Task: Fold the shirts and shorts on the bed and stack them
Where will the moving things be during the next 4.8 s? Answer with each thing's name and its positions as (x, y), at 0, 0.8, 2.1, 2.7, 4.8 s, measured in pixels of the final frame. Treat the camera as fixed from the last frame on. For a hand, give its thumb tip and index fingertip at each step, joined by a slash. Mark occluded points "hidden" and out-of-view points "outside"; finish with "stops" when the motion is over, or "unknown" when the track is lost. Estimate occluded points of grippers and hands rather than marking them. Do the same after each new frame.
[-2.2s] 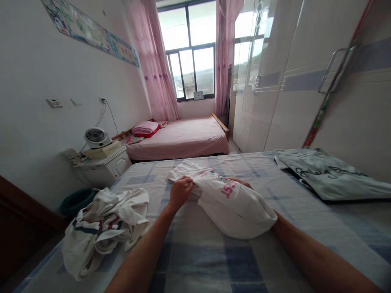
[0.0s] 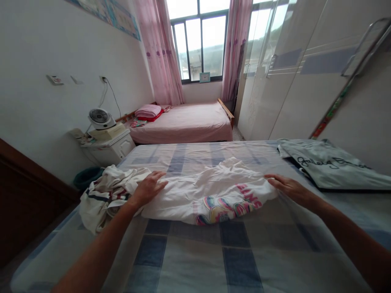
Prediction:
white T-shirt with colorful cartoon print: (208, 195) (224, 173) (216, 166) (219, 117) (222, 193)
left hand: (167, 182)/(168, 176) (112, 144)/(115, 141) (168, 181)/(171, 179) unknown
right hand: (269, 180)/(262, 178) (354, 131)/(356, 114) (268, 185)/(261, 182) (281, 80)/(276, 81) (297, 187)/(291, 180)

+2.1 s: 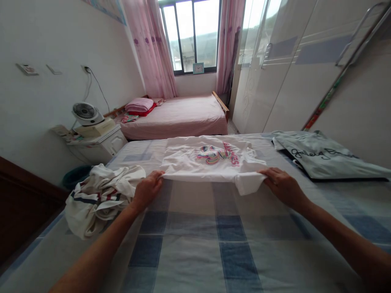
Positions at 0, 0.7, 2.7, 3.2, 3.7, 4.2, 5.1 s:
white T-shirt with colorful cartoon print: (211, 161) (213, 109) (217, 188) (212, 187) (211, 184) (216, 186) (216, 176)
right hand: (263, 178)/(256, 175) (279, 67)/(273, 68) (291, 178)/(285, 172) (237, 154)/(236, 147) (254, 146)/(258, 143) (255, 149)/(256, 150) (267, 130)/(264, 125)

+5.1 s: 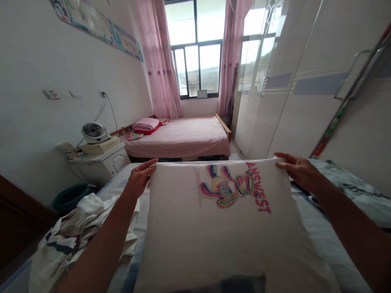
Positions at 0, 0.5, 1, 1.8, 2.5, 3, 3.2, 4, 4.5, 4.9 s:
white T-shirt with colorful cartoon print: (220, 216) (218, 131) (221, 194) (228, 197) (225, 201) (219, 202) (217, 197) (217, 188) (221, 186) (219, 190)
left hand: (159, 166)/(158, 159) (149, 129)/(145, 121) (162, 204)/(162, 199) (160, 206)/(163, 192) (171, 174)/(177, 170) (181, 171)/(182, 172) (173, 160)/(174, 162) (167, 211)/(175, 198) (157, 204)/(167, 197) (167, 195)/(172, 191)
right hand: (275, 163)/(271, 156) (293, 132)/(294, 123) (287, 202)/(285, 194) (309, 221)/(302, 208) (277, 179)/(276, 178) (254, 170)/(257, 172) (256, 159)/(255, 160) (279, 197)/(277, 193) (290, 205)/(284, 202) (274, 194)/(271, 189)

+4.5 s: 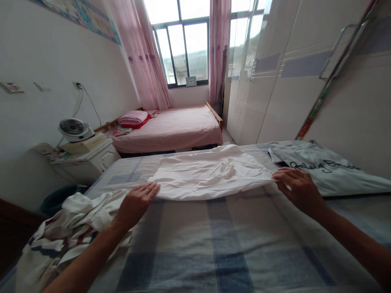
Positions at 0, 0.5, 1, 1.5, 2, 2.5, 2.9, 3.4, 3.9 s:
white T-shirt with colorful cartoon print: (213, 173) (211, 178) (211, 177) (211, 178) (211, 179) (213, 177) (211, 181) stops
left hand: (149, 197)/(160, 189) (159, 187)/(164, 183) (161, 183)/(160, 186) (156, 187)/(156, 184) (155, 191)/(153, 180) (172, 182)/(176, 179) (207, 185)/(211, 187) (223, 177)/(231, 176) (229, 176)/(224, 179)
right hand: (277, 184)/(272, 182) (263, 175)/(259, 172) (263, 173)/(266, 179) unknown

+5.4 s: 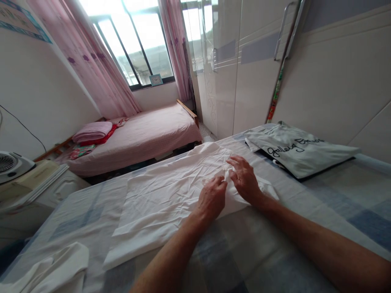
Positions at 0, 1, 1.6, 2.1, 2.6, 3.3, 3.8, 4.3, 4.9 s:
white T-shirt with colorful cartoon print: (189, 195) (193, 191) (189, 192) (186, 194) (188, 191) (191, 190) (193, 191) (197, 190) (192, 191)
left hand: (219, 188)/(228, 184) (163, 210)/(172, 203) (159, 211)/(162, 212) (134, 232)/(124, 238) (122, 228)/(120, 231) (149, 211)/(147, 200) (165, 182)/(166, 175) (152, 176)/(156, 169) (134, 181)/(138, 178)
right hand: (229, 172)/(224, 163) (218, 188)/(212, 174) (211, 203)/(203, 187) (210, 203)/(203, 187) (210, 203)/(204, 187) (227, 180)/(223, 169) (206, 168)/(203, 160) (213, 147)/(211, 143) (214, 143)/(212, 142)

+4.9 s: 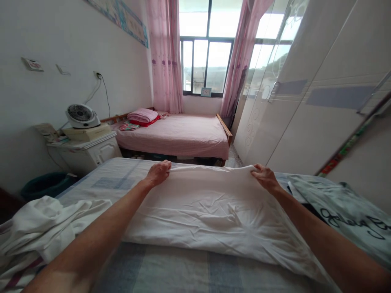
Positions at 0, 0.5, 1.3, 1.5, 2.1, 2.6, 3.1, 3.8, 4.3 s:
white T-shirt with colorful cartoon print: (213, 210) (214, 218) (211, 219) (211, 219) (215, 219) (218, 222) (218, 221) (218, 223) (219, 216)
left hand: (166, 172)/(170, 171) (158, 184)/(161, 186) (154, 206)/(166, 196) (155, 204)/(161, 203) (157, 187)/(162, 183) (197, 194)/(200, 192) (238, 204)/(239, 199) (234, 211)/(239, 207) (217, 198)/(219, 194)
right hand: (253, 172)/(250, 170) (267, 201)/(265, 196) (269, 218)/(264, 202) (266, 213)/(264, 204) (274, 203)/(268, 198) (268, 209)/(275, 223) (268, 214)/(271, 212) (273, 209)/(269, 200) (278, 195)/(278, 202)

